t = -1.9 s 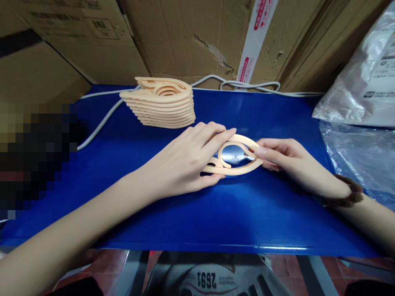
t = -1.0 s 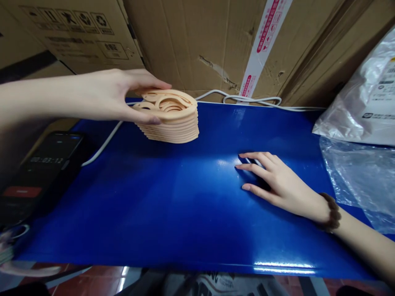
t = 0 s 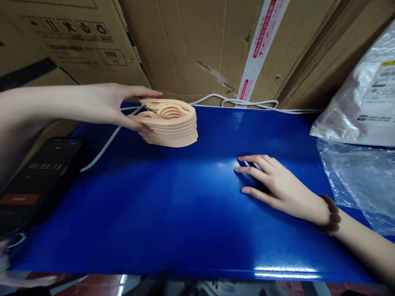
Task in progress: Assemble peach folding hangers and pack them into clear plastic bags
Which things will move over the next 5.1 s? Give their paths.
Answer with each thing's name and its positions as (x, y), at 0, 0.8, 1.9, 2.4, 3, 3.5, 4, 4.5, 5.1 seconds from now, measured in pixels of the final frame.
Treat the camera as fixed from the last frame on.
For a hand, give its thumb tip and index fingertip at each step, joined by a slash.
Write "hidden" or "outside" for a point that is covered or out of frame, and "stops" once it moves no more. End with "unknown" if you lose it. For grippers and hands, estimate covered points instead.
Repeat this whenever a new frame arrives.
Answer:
clear plastic bag: (359, 178) (359, 178) (359, 178) (359, 178) (370, 188) (307, 208) (259, 193) (261, 193) (245, 190)
left hand: (152, 127)/(161, 95) (150, 105)/(151, 93) (152, 102)/(149, 84) (227, 170)/(238, 147) (228, 185)/(229, 164) (224, 177)/(231, 152) (217, 175)/(218, 154) (218, 198)/(217, 154) (205, 203)/(218, 156)
right hand: (244, 190)/(235, 172) (244, 190)/(236, 172) (244, 190)/(235, 172) (260, 178)/(254, 156) (320, 159)/(341, 161) (296, 179)/(275, 145) (249, 215)/(234, 184) (276, 167)/(266, 146) (272, 190)/(254, 185)

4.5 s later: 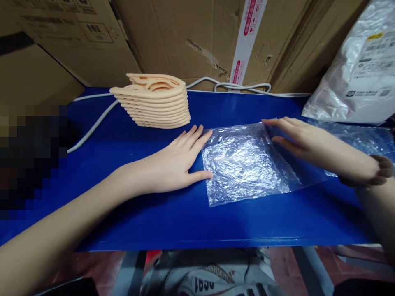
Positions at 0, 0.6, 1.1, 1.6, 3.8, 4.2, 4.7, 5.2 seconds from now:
peach folding hanger: (151, 86) (151, 86) (151, 86) (151, 86) (231, 145) (237, 156) (276, 144) (298, 137)
clear plastic bag: (256, 163) (240, 159) (240, 161) (240, 162) (239, 176) (239, 176) (239, 176) (235, 163)
left hand: (213, 173)/(211, 131) (199, 179)/(212, 131) (198, 192)/(209, 133) (196, 205)/(211, 127) (220, 169)/(232, 106) (235, 176)/(245, 129) (227, 192)/(237, 113) (182, 178)/(196, 128)
right hand: (271, 140)/(261, 123) (267, 159)/(249, 159) (247, 182)/(228, 150) (244, 186)/(229, 141) (273, 148)/(273, 136) (248, 180)/(243, 133) (277, 167)/(269, 117) (303, 148)/(294, 119)

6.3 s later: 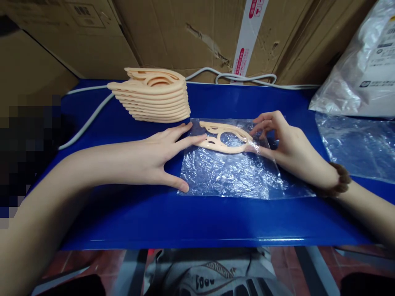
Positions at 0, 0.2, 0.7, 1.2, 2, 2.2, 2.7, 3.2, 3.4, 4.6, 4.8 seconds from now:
right hand: (248, 146)/(253, 125) (250, 146)/(253, 122) (250, 144)/(251, 123) (254, 142)/(253, 122) (254, 143)/(252, 123) (252, 143)/(251, 124) (253, 143)/(253, 124) (254, 144)/(251, 126) (254, 144)/(251, 129) (265, 134)/(263, 130) (266, 134)/(264, 130)

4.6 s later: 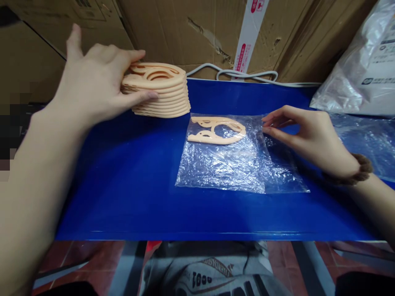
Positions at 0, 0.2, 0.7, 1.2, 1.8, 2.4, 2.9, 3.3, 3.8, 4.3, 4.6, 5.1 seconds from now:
peach folding hanger: (152, 76) (151, 73) (232, 150) (233, 144) (232, 145) (242, 146) (256, 155) (263, 160) (243, 164) (226, 163) (224, 162) (219, 162)
left hand: (151, 93)/(142, 53) (152, 96)/(139, 49) (230, 173)/(222, 122) (224, 169)/(227, 110) (224, 170)/(227, 109) (233, 185)/(236, 112) (188, 189)/(208, 127) (190, 188)/(210, 130) (194, 176)/(202, 140) (199, 176)/(203, 139) stops
right hand: (265, 129)/(264, 126) (267, 129)/(264, 125) (271, 134)/(259, 126) (261, 143)/(254, 124) (258, 145)/(257, 131) (249, 173)/(244, 115) unknown

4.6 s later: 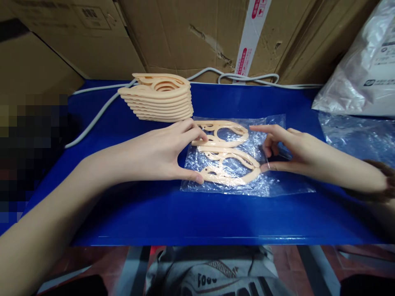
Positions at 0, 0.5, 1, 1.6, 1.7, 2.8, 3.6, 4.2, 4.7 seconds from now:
peach folding hanger: (156, 86) (156, 86) (156, 86) (156, 86) (156, 86) (156, 86) (158, 81) (240, 141) (238, 140)
left hand: (203, 179)/(207, 143) (202, 179)/(207, 143) (204, 179)/(207, 143) (204, 181)/(212, 147) (205, 181)/(214, 150) (179, 100)/(166, 58) (159, 100)/(141, 56) (242, 172)/(239, 103) (233, 168)/(243, 112)
right hand: (261, 166)/(247, 130) (261, 149)/(247, 123) (260, 155)/(240, 126) (252, 156)/(233, 132) (253, 156)/(233, 133) (264, 149)/(250, 138) (275, 142)/(255, 134) (273, 150)/(291, 133) (270, 147)/(287, 133)

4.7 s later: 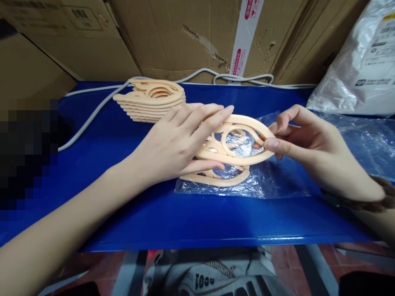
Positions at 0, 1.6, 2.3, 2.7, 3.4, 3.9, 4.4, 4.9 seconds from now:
peach folding hanger: (231, 141) hidden (252, 140) (243, 140) (222, 134) stops
left hand: (227, 168)/(236, 113) (184, 139)/(179, 144) (185, 144)/(181, 146) (183, 143)/(179, 146) (185, 145)/(182, 147) (184, 146)/(183, 147) (188, 145)/(185, 147) (193, 143)/(187, 148)

